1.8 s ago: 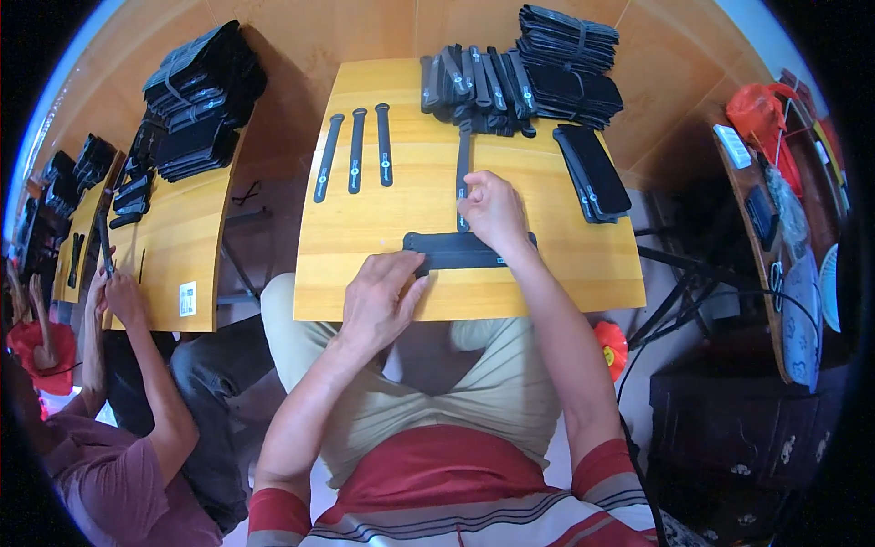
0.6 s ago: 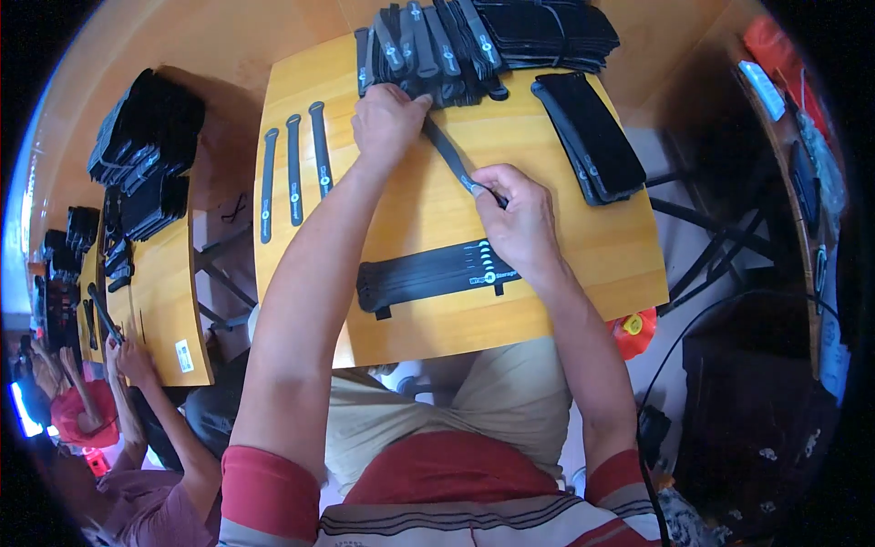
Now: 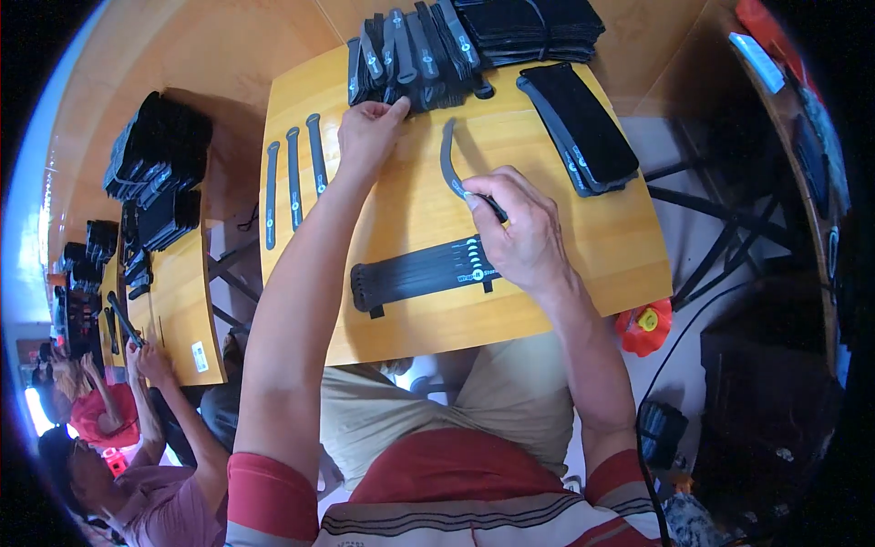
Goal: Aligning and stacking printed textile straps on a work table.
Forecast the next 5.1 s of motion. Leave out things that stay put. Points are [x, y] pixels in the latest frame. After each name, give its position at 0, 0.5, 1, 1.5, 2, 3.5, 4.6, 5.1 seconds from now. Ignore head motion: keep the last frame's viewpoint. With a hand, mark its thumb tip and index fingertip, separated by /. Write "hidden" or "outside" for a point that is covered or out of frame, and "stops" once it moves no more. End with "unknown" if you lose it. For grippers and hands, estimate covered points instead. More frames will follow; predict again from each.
dark gray printed strap: [454, 178] [429, 233] [428, 289] [436, 296] stops
left hand: [405, 102]/[392, 117] [372, 171]/[377, 159] [352, 305]/[356, 299] [364, 312]/[365, 310] stops
right hand: [477, 199]/[471, 187] [489, 263]/[489, 249] [509, 281]/[505, 260] [519, 282]/[519, 266] [527, 273]/[523, 259] stops

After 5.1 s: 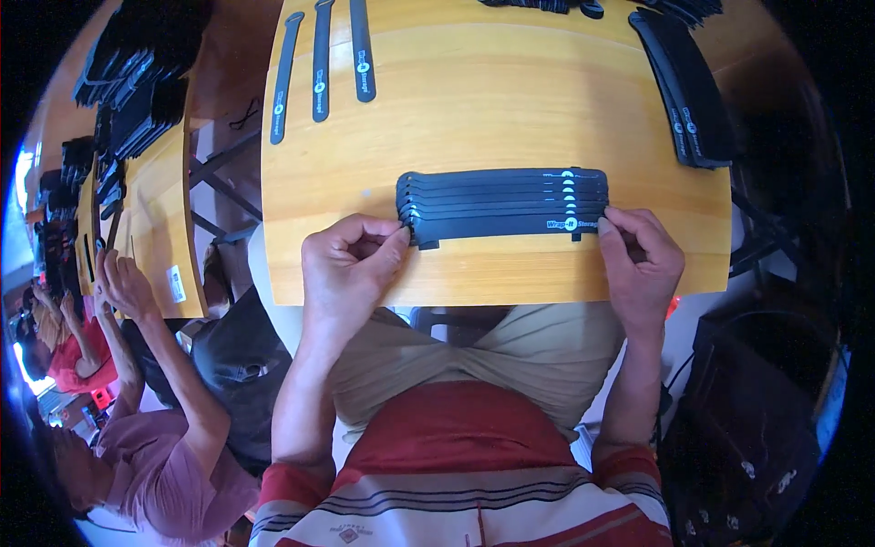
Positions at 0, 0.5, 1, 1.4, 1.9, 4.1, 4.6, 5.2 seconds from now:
dark gray printed strap: [361, 44] [361, 44] [361, 44] [361, 44] [361, 44] [359, 34] [372, 41] [369, 422]
left hand: [402, 233]/[401, 236] [403, 234]/[402, 237] [401, 234]/[400, 237] [397, 234]/[395, 235] [396, 232]/[395, 235] [437, 288]/[421, 220] [440, 287]/[421, 219] [403, 299]/[389, 279]
right hand: [603, 227]/[606, 216] [602, 225]/[605, 214] [602, 225]/[603, 213] [600, 224]/[601, 212] [600, 224]/[600, 215] [374, 93]/[397, 80] [427, 90]/[439, 84] [471, 406]/[444, 402]

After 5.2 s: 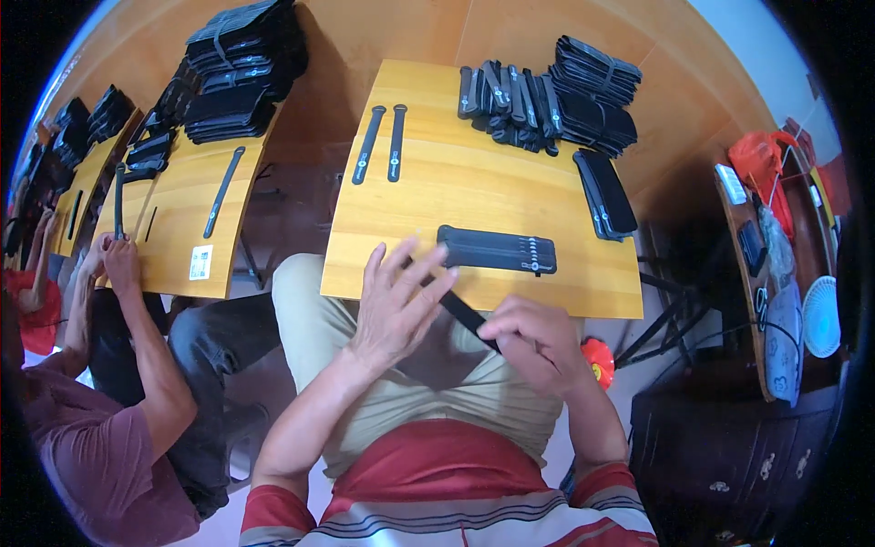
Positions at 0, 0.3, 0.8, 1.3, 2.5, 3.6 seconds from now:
dark gray printed strap: [458, 309] [487, 303] [499, 284] [505, 266] stops
left hand: [430, 303]/[444, 266] [429, 315]/[430, 297] [435, 289]/[435, 290] [437, 265]/[435, 267] [429, 265]/[428, 268] [426, 267]/[423, 270]
right hand: [498, 339]/[484, 330] [538, 330]/[532, 306] [550, 292]/[548, 285] [558, 282]/[556, 275] [553, 277]/[553, 272] [551, 279]/[551, 272]

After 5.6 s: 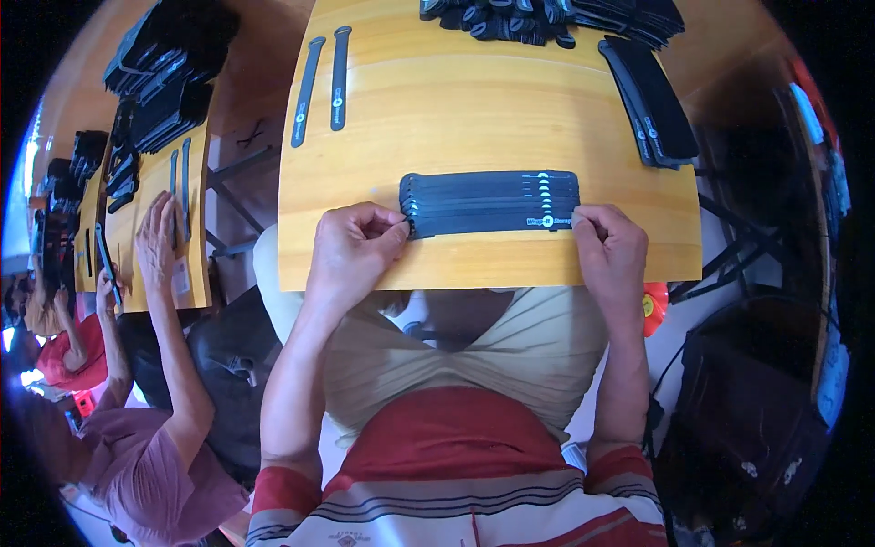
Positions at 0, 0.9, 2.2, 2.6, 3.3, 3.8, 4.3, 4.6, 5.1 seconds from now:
left hand: [402, 224]/[400, 228] [405, 227]/[398, 229] [507, 277]/[493, 216] [504, 278]/[494, 217] [504, 277]/[492, 217] [487, 279]/[480, 213] [428, 281]/[412, 214] [436, 279]/[420, 215] [447, 280]/[423, 221]
right hand: [581, 218]/[580, 212] [580, 220]/[579, 215] [589, 234]/[588, 221] [525, 256]/[533, 229] [526, 258]/[533, 233] [507, 259]/[513, 225] [514, 255]/[515, 224] [521, 250]/[526, 217] [347, 152]/[349, 114]

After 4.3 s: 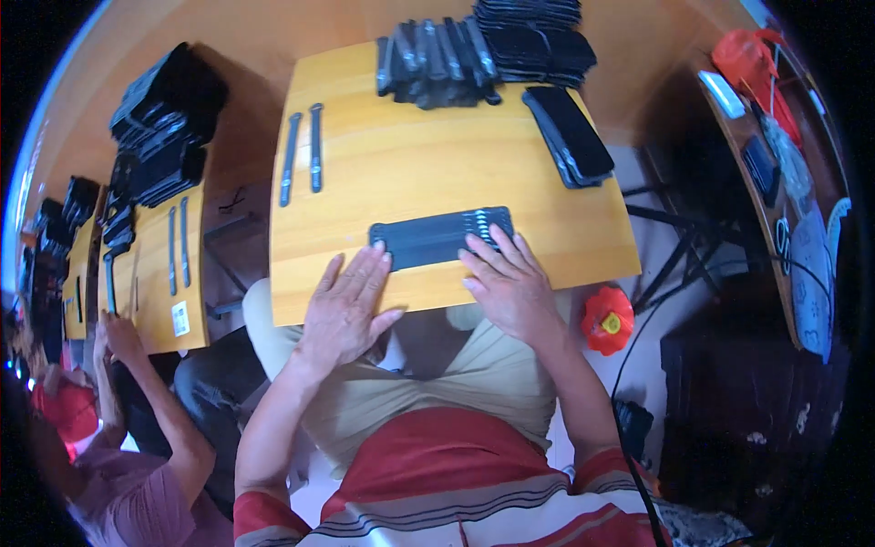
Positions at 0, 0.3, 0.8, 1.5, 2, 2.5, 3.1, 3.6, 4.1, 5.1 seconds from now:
dark gray printed strap: [316, 146] [316, 146] [317, 143] [328, 266] [400, 363] [431, 319] [437, 281] [444, 263] stops
left hand: [398, 311]/[380, 257] [404, 309]/[387, 257] [414, 308]/[389, 261] [356, 354]/[335, 333] [380, 364]/[363, 330] [388, 357]/[389, 327] [371, 303]/[373, 297] [375, 277]/[374, 274] [375, 274]/[374, 279] [374, 276]/[374, 281]
right hand: [468, 283]/[465, 257] [472, 276]/[473, 249] [325, 210]/[325, 179] [373, 342]/[361, 325] [453, 351]/[449, 334] [501, 303]/[503, 289] [522, 269]/[520, 259] [524, 257]/[519, 247] stops

